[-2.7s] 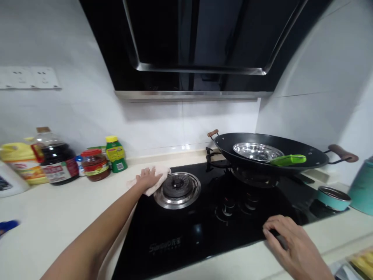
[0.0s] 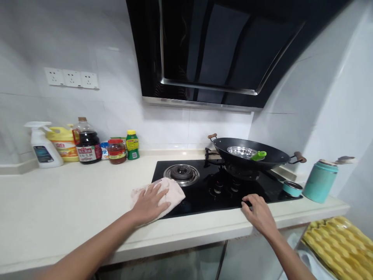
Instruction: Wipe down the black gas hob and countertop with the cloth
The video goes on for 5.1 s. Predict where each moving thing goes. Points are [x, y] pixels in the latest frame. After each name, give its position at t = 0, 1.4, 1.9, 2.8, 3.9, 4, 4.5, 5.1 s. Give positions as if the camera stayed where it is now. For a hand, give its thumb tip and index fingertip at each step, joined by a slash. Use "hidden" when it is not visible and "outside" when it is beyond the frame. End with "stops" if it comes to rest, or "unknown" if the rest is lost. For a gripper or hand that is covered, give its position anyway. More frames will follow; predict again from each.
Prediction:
pale pink cleaning cloth: [160, 198] [214, 209] [249, 207] [240, 184] [228, 191] [229, 194] [231, 191] [186, 194]
left hand: [169, 201]/[168, 189] [159, 188]/[161, 186] [160, 194]/[163, 193] [162, 195]/[164, 194] [162, 196]/[165, 194] stops
right hand: [244, 203]/[243, 201] [213, 210]/[206, 201] [253, 205]/[248, 195] [227, 176]/[229, 177] [234, 203]/[227, 198] [236, 209]/[230, 206] [227, 197]/[229, 192] [190, 198]/[183, 192]

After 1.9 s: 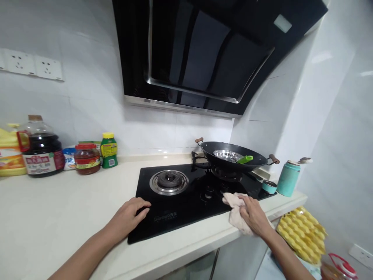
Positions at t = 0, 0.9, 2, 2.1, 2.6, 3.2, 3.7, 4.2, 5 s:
pale pink cleaning cloth: [239, 211] [228, 188] [220, 196] [221, 200] [222, 197] [178, 206] [208, 180] [188, 188] [205, 214]
right hand: [242, 208]/[236, 199] [217, 181]/[217, 182] [226, 209]/[219, 204] [229, 215]/[223, 212] [219, 203]/[220, 198] [182, 209]/[175, 204] [205, 180]/[204, 176] [177, 198]/[180, 190] [198, 222]/[198, 208]

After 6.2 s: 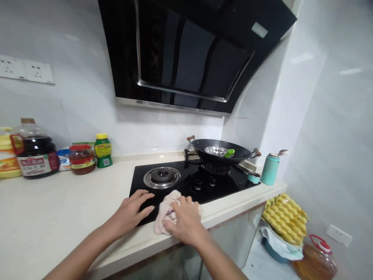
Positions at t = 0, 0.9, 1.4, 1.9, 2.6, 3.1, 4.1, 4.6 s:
pale pink cleaning cloth: [173, 212] [205, 213] [152, 234] [71, 266] [181, 194] [191, 174] [151, 167] [144, 185]
left hand: [152, 205]/[155, 197] [223, 232]/[213, 206] [161, 252]/[157, 226] [75, 260]/[76, 249] [189, 192]/[186, 185] [200, 174]/[194, 168] [153, 169]/[150, 166] [149, 181]/[146, 179]
right hand: [164, 221]/[170, 208] [219, 188]/[217, 189] [217, 192]/[218, 192] stops

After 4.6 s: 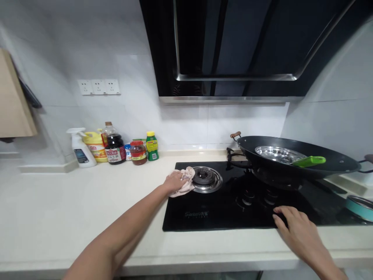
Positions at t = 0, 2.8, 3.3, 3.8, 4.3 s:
pale pink cleaning cloth: [182, 182] [157, 223] [93, 262] [133, 187] [157, 211]
left hand: [188, 180]/[185, 177] [167, 218]/[164, 200] [106, 248]/[112, 226] [142, 179]/[135, 176] [166, 203]/[164, 193]

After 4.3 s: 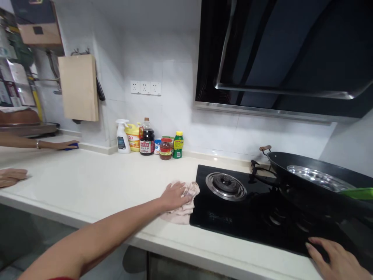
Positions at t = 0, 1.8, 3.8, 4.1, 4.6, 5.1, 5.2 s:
pale pink cleaning cloth: [182, 202] [254, 259] [326, 248] [252, 235] [250, 206] [250, 183] [246, 181]
left hand: [192, 197]/[189, 189] outside/[268, 277] unknown

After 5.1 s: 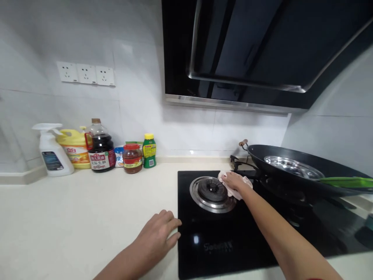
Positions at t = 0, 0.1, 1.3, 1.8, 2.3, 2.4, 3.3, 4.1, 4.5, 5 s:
pale pink cleaning cloth: [235, 184] [232, 182] [207, 212] [205, 194] [203, 181] [203, 178] [232, 218] [229, 236] [206, 264] [179, 188]
left hand: [178, 233]/[182, 230] [178, 233]/[182, 230] [163, 208]/[165, 213] [172, 218]/[175, 220] [172, 218]/[175, 216] [169, 215]/[172, 213] [169, 214]/[170, 212] [168, 215]/[170, 215] [170, 221]/[172, 223] [166, 213]/[168, 210]
right hand: [218, 178]/[222, 176] [216, 178]/[220, 175] [195, 236]/[195, 210] unknown

